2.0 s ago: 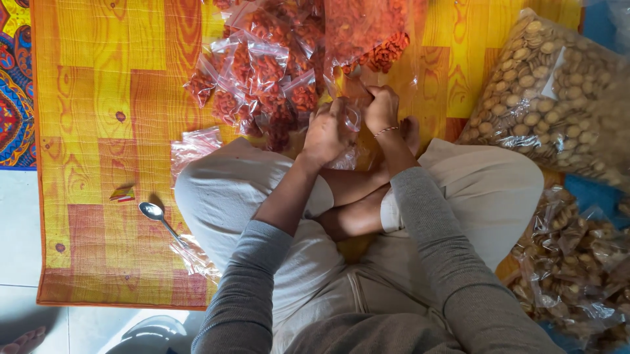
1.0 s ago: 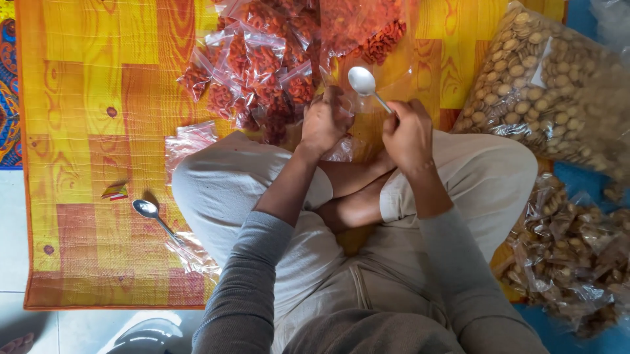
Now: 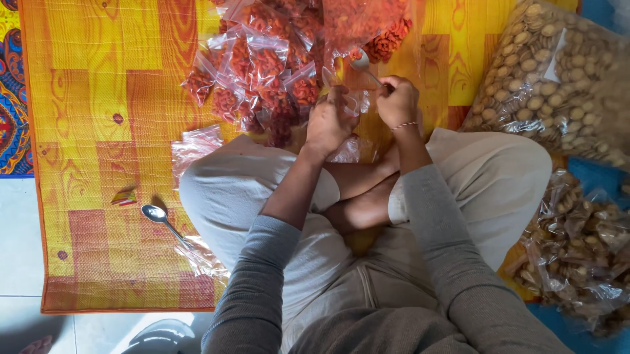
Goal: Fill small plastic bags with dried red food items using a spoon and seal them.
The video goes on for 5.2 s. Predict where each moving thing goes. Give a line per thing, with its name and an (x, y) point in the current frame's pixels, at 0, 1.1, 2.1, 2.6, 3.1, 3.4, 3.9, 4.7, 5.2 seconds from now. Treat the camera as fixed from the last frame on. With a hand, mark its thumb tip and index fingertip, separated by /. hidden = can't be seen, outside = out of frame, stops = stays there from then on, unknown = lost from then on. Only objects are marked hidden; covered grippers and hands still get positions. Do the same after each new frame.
metal spoon: (371, 74) (359, 70) (383, 113) (378, 118) (383, 103) (378, 91) (365, 73) (381, 86) (360, 68)
left hand: (355, 119)/(346, 95) (350, 114)/(337, 94) (348, 114)/(340, 93) (349, 122)/(350, 99) (348, 117)/(340, 94) (350, 115)/(339, 93) (349, 115)/(338, 94) (349, 114)/(337, 93) (352, 113)/(333, 95)
right hand: (384, 90)/(380, 82) (362, 89)/(365, 79) (402, 125)/(396, 117) (397, 131)/(392, 125) (405, 119)/(397, 111) (385, 102)/(383, 101) (374, 81)/(372, 76) (393, 108)/(393, 96) (359, 83)/(364, 71)

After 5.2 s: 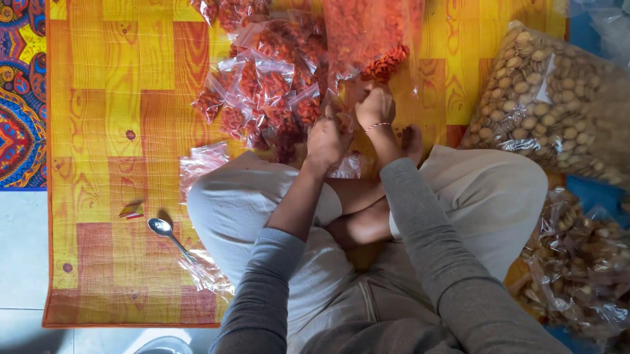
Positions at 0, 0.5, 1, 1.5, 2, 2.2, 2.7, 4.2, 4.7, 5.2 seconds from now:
metal spoon: (360, 88) (366, 94) (374, 109) (365, 90) (356, 90) (357, 90) (378, 111) (365, 97) stops
small clear zip bag: (345, 122) (340, 124) (342, 121) (344, 122) (343, 124) (342, 123) (343, 122) (359, 122) (361, 118) (337, 118)
left hand: (353, 130)/(335, 113) (347, 132)/(334, 113) (348, 129)/(334, 109) (348, 131)/(335, 113) (349, 134)/(335, 113) (349, 133)/(334, 114) (348, 130)/(335, 113) (370, 147)/(360, 108) (370, 146)/(364, 125) (351, 128)/(334, 104)
right hand: (360, 102)/(364, 91) (383, 106)/(378, 103) (392, 129)/(388, 122) (371, 105)/(373, 100) (368, 100)/(366, 93) (367, 99)/(364, 93) (398, 124)/(392, 117) (375, 115)/(376, 118) (377, 113)/(379, 111) (367, 110)/(367, 104)

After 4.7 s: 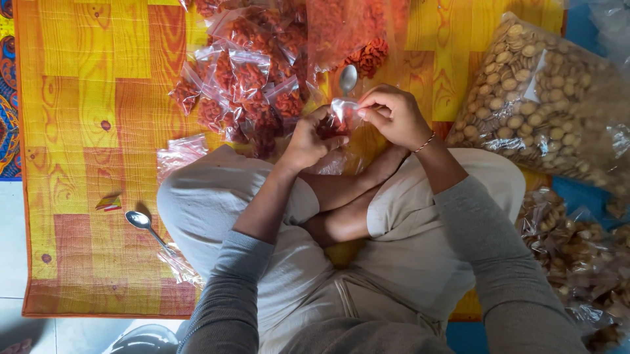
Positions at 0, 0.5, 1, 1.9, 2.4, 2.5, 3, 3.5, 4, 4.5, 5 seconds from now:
metal spoon: (345, 92) (345, 92) (349, 97) (338, 93) (368, 102) (366, 111) (365, 97) (340, 101) stops
small clear zip bag: (343, 116) (320, 115) (325, 118) (327, 119) (327, 115) (327, 115) (330, 114) (336, 116) (344, 124) stops
left hand: (352, 145)/(346, 123) (334, 125)/(317, 100) (341, 131)/(326, 103) (341, 134)/(326, 109) (340, 128)/(307, 85) (339, 130)/(306, 84) (341, 130)/(327, 105) (351, 127)/(330, 107) (347, 122)/(345, 109) (344, 122)/(346, 117) (344, 123)/(346, 121)
right hand: (358, 112)/(360, 110) (352, 106)/(352, 101) (347, 122)/(352, 109) (350, 109)/(344, 103) (388, 121)/(382, 111) (390, 130)/(385, 120) (377, 117)/(374, 112) (347, 135)/(355, 119) (365, 114)/(367, 112) (355, 116)/(354, 114) (353, 119)/(353, 120)

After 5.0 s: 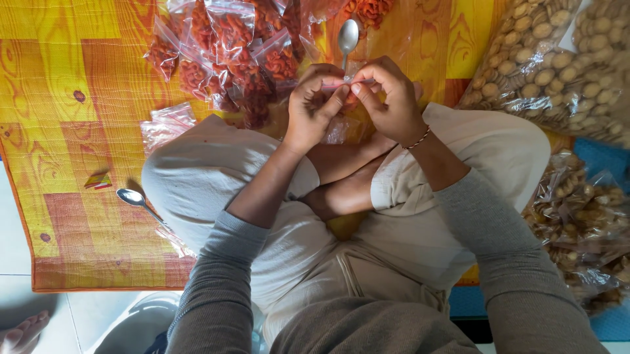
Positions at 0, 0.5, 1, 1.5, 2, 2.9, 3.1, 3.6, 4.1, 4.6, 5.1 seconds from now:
small clear zip bag: (346, 94) (345, 62) hidden hidden hidden hidden hidden hidden hidden hidden hidden
small clear zip bag: hidden hidden hidden hidden (338, 126) (356, 106) (345, 112) (340, 120) (339, 109) (339, 103) (344, 105)
left hand: (346, 88)/(349, 85) (343, 97)/(318, 64) (344, 129)/(330, 104) (335, 121)/(324, 101) (336, 117)/(334, 100) (353, 108)/(332, 87) (360, 121)/(356, 108) (347, 119)/(353, 108) (345, 110)/(348, 105) (347, 116)/(338, 112) (344, 107)/(346, 110)
right hand: (356, 83)/(356, 85) (358, 44)/(358, 46) unknown

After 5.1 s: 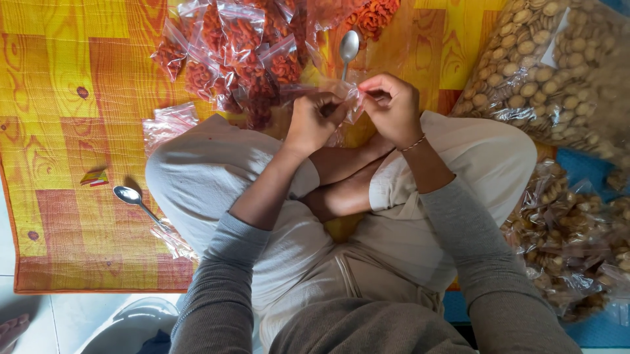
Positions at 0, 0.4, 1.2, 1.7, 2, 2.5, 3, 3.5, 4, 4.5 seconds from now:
metal spoon: (345, 66) (345, 66) (345, 66) (345, 66) (342, 67) (374, 69) (385, 56) (390, 59) (373, 97) (376, 73)
small clear zip bag: (348, 103) (342, 107) (343, 101) (311, 78) (305, 86) (324, 88) (329, 87) stops
left hand: (348, 106)/(350, 109) (345, 130)/(346, 89) (351, 125)/(346, 78) (328, 93)/(311, 64) (330, 98)/(306, 76) (344, 103)/(326, 82) (340, 104)/(326, 75) (337, 94)/(319, 64) (336, 95)/(325, 66) (337, 100)/(326, 73)
right hand: (362, 94)/(362, 88) (357, 107)/(350, 109) (352, 107)/(344, 102) (345, 89)/(350, 88) (334, 91)/(344, 95) (374, 80)/(380, 75) (392, 65)/(397, 57) (413, 75)/(413, 68) (410, 109)/(405, 100) (396, 83)/(399, 73)

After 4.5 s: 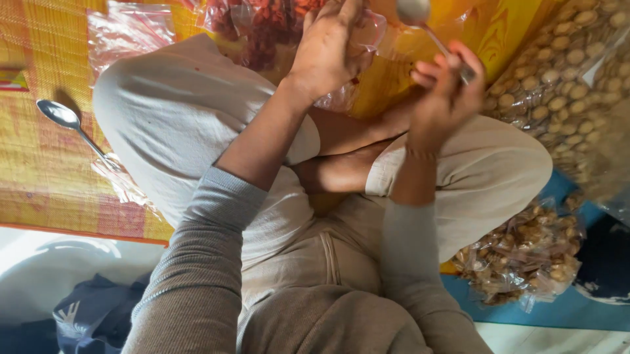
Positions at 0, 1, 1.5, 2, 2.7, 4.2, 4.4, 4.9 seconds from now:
metal spoon: (437, 40) (431, 17) (430, 75) (417, 30) (421, 8) (416, 40) (400, 16) outside
small clear zip bag: (366, 34) (364, 35) (364, 45) stops
left hand: (367, 58)/(365, 19) (362, 54)/(365, 20) (363, 59)/(364, 18) (363, 60)/(363, 19) (361, 67)/(360, 26) (359, 70)/(356, 27) (359, 68)/(356, 25) (363, 66)/(361, 21)
right hand: (454, 60)/(457, 47) (444, 38)/(443, 30) (441, 103)/(435, 87) (422, 46)/(424, 36) (425, 25)/(424, 15) (427, 56)/(428, 47) (411, 32)/(409, 23) (411, 14)/(411, 5)

